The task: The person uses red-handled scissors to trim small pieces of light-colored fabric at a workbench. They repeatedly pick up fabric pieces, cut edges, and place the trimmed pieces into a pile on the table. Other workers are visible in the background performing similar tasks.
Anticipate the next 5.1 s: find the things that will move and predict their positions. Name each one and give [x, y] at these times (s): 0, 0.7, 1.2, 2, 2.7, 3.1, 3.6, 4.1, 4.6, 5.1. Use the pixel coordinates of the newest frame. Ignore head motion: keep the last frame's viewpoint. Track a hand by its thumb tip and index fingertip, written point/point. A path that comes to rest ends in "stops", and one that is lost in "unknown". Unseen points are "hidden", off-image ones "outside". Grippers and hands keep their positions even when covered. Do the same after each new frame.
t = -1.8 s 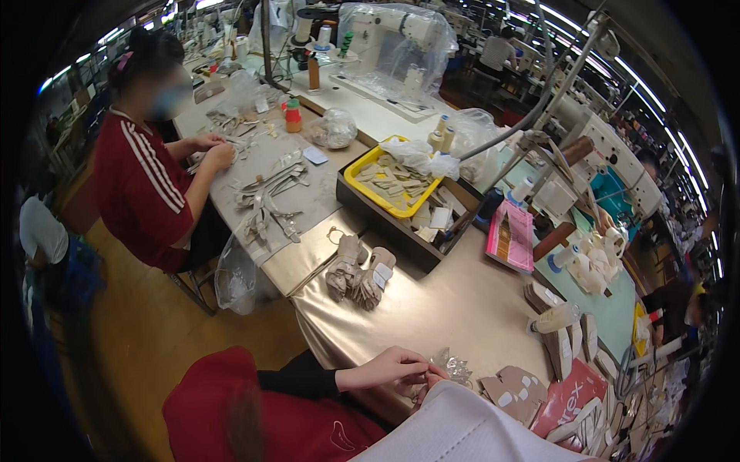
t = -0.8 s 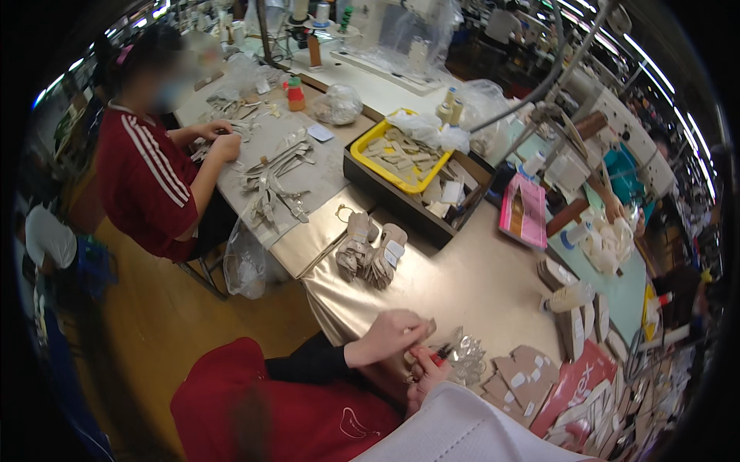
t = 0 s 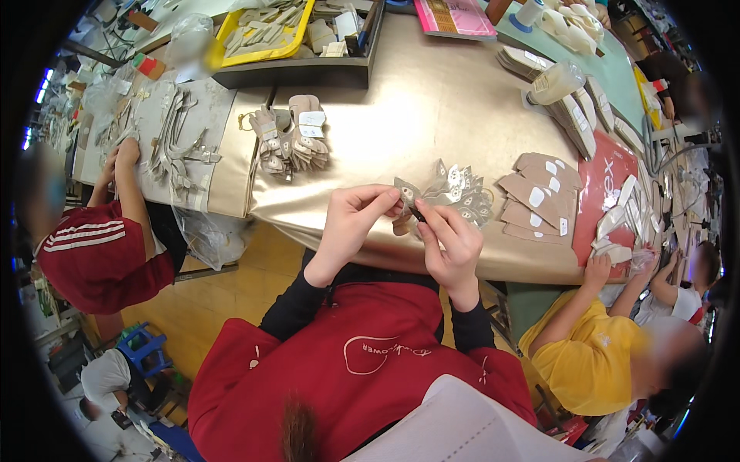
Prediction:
beige metallic fabric strap: [406, 203] [412, 213] [411, 215] [410, 213] [409, 221] [408, 218] [435, 185] hidden hidden hidden
left hand: [393, 193]/[402, 196] [398, 203]/[406, 204] [399, 207]/[406, 208] [404, 214]/[404, 211] [397, 212]/[404, 211] [403, 215]/[406, 209] [426, 196]/[426, 196] [375, 181]/[383, 185] [310, 186]/[316, 172] [304, 183]/[307, 172]
right hand: [422, 221]/[418, 198] [431, 218]/[432, 196] [425, 219]/[424, 201] [422, 219]/[419, 197] [423, 228]/[418, 205] [424, 221]/[421, 202] [438, 200]/[436, 183] [409, 182]/[415, 161] [315, 172]/[309, 168] [307, 168]/[308, 168]

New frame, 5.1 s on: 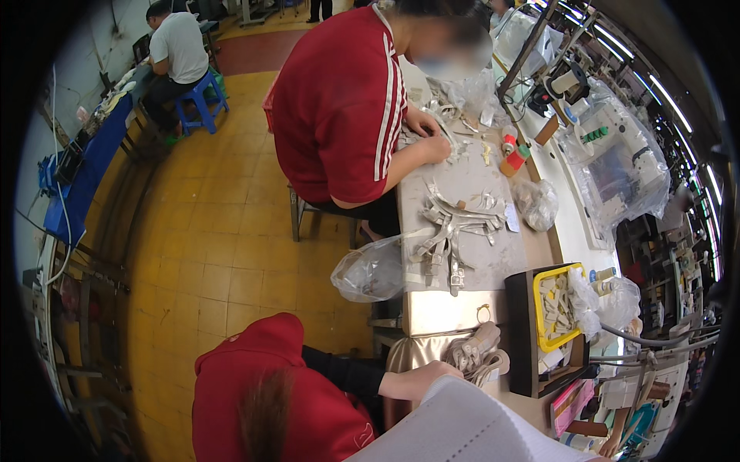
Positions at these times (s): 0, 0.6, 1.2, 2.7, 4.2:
red-handled scissors: hidden hidden [467, 431] [465, 449] [469, 441]
beige metallic fabric strap: hidden hidden [469, 394] [454, 431] [446, 420]
left hand: [459, 393]/[464, 390] [466, 414]/[469, 411] [481, 389]/[480, 390] [464, 425]/[460, 429] [468, 415]/[469, 415]
right hand: [471, 394]/[472, 396] [474, 416]/[473, 416] [460, 424]/[472, 422] [461, 434]/[476, 427] [475, 434]/[467, 431]

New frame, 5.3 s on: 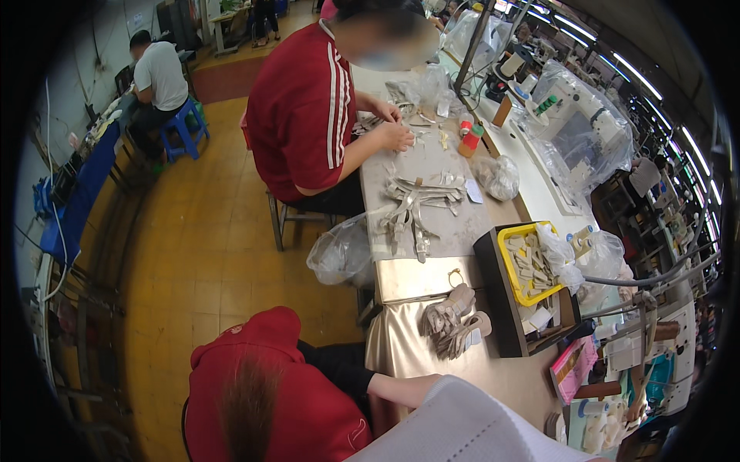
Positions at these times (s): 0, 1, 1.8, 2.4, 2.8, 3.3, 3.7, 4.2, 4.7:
red-handled scissors: hidden hidden hidden hidden [441, 411] [459, 439] [451, 430] [444, 445] hidden
beige metallic fabric strap: hidden hidden hidden hidden [423, 397] [428, 427] [425, 416] [419, 434] hidden
left hand: [460, 404]/[464, 403] [460, 410]/[459, 409] [456, 412]/[455, 411] [443, 414]/[447, 415] [444, 391]/[446, 390] [446, 414]/[448, 413] [444, 412]/[444, 412] [428, 424]/[429, 425] [440, 424]/[442, 427]
right hand: [437, 397]/[436, 397] [463, 420]/[457, 419] [454, 413]/[449, 417] [446, 413]/[445, 414] [437, 408]/[445, 404] [456, 430]/[455, 423] [448, 415]/[448, 405] [435, 433]/[433, 429] [422, 375]/[423, 373]

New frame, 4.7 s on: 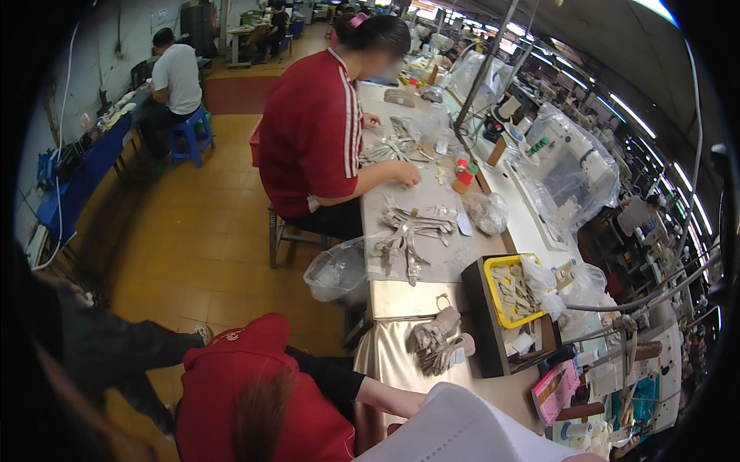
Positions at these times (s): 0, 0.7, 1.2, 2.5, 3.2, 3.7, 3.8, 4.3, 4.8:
left hand: [427, 435]/[429, 438] [431, 431]/[431, 434] [440, 428]/[437, 428] [425, 418]/[432, 419] stops
right hand: [411, 388]/[412, 387] [421, 398]/[423, 397] [431, 412]/[433, 411] [425, 438]/[442, 427] [428, 439]/[442, 428] [423, 433]/[441, 423] [425, 432]/[443, 423] [425, 438]/[444, 426] [427, 439]/[436, 432]

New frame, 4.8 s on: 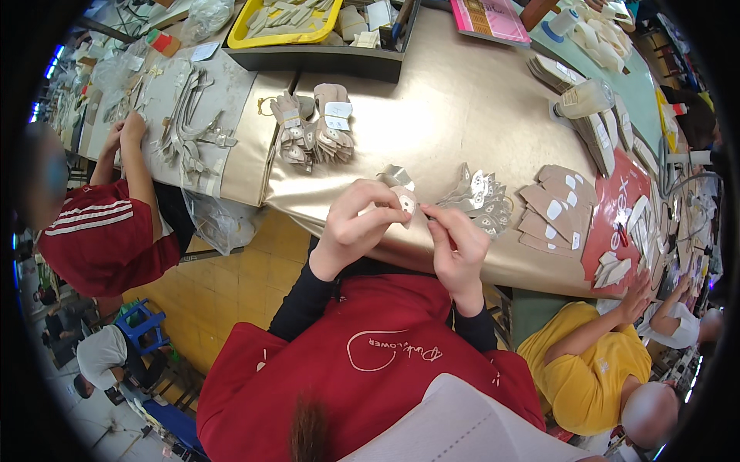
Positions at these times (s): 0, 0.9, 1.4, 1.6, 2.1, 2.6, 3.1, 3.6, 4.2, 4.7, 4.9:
red-handled scissors: [431, 218] [439, 219] [429, 219] [427, 211] [425, 209] [425, 216] [441, 231] [431, 227] [430, 233] [425, 224] [420, 219]
beige metallic fabric strap: [402, 196] [411, 206] [406, 202] [406, 200] [406, 200] [409, 203] [414, 213] [407, 204] [407, 214] [403, 204] [398, 199]
left hand: [395, 214]/[401, 211] [399, 199]/[401, 188] [390, 210]/[400, 212] [390, 210]/[399, 211] [390, 216]/[401, 213] [402, 217]/[406, 217] [407, 228]/[410, 225] [400, 228]/[406, 223] [400, 234]/[404, 224] [396, 229]/[404, 221] [399, 232]/[407, 227]
right hand: [432, 221]/[426, 207] [424, 218]/[431, 193] [428, 223]/[424, 201] [426, 224]/[422, 203] [424, 224]/[419, 204] [420, 220]/[419, 200] [425, 228]/[428, 202] [424, 228]/[424, 201] [425, 235]/[427, 208] [427, 229]/[423, 204] [422, 229]/[417, 206]

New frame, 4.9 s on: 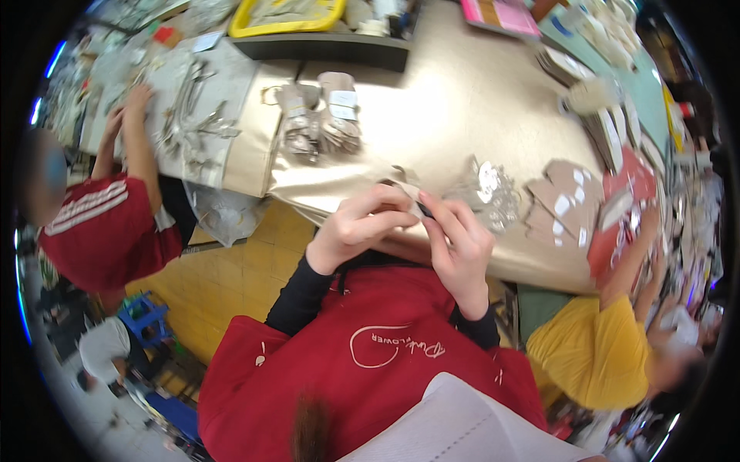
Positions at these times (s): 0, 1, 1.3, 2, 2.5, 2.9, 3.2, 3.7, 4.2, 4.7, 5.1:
red-handled scissors: [427, 211] [493, 186] [435, 202] [436, 206] [437, 209] [431, 200] [440, 200] [444, 207] [443, 212] [446, 214] [453, 222]
beige metallic fabric strap: [405, 191] [415, 213] [398, 168] [409, 183] [410, 181] [408, 181] [412, 186] [415, 196] [414, 200] [419, 200] [439, 206]
left hand: [404, 224]/[414, 219] [403, 193]/[409, 190] [392, 195]/[402, 191] [402, 206]/[412, 204] [401, 200]/[411, 199] [398, 201]/[412, 199] [400, 204]/[409, 201] [403, 213]/[410, 209] [401, 217]/[412, 215] [402, 214]/[406, 214] [418, 226]/[433, 223]
right hand: [429, 222]/[424, 198] [501, 183]/[496, 152] [438, 211]/[435, 184] [433, 208]/[424, 188] [434, 209]/[431, 188] [431, 211]/[427, 190] [435, 215]/[429, 197] [436, 222]/[431, 205] [439, 228]/[428, 211] [435, 228]/[423, 211] [459, 204]/[456, 181]

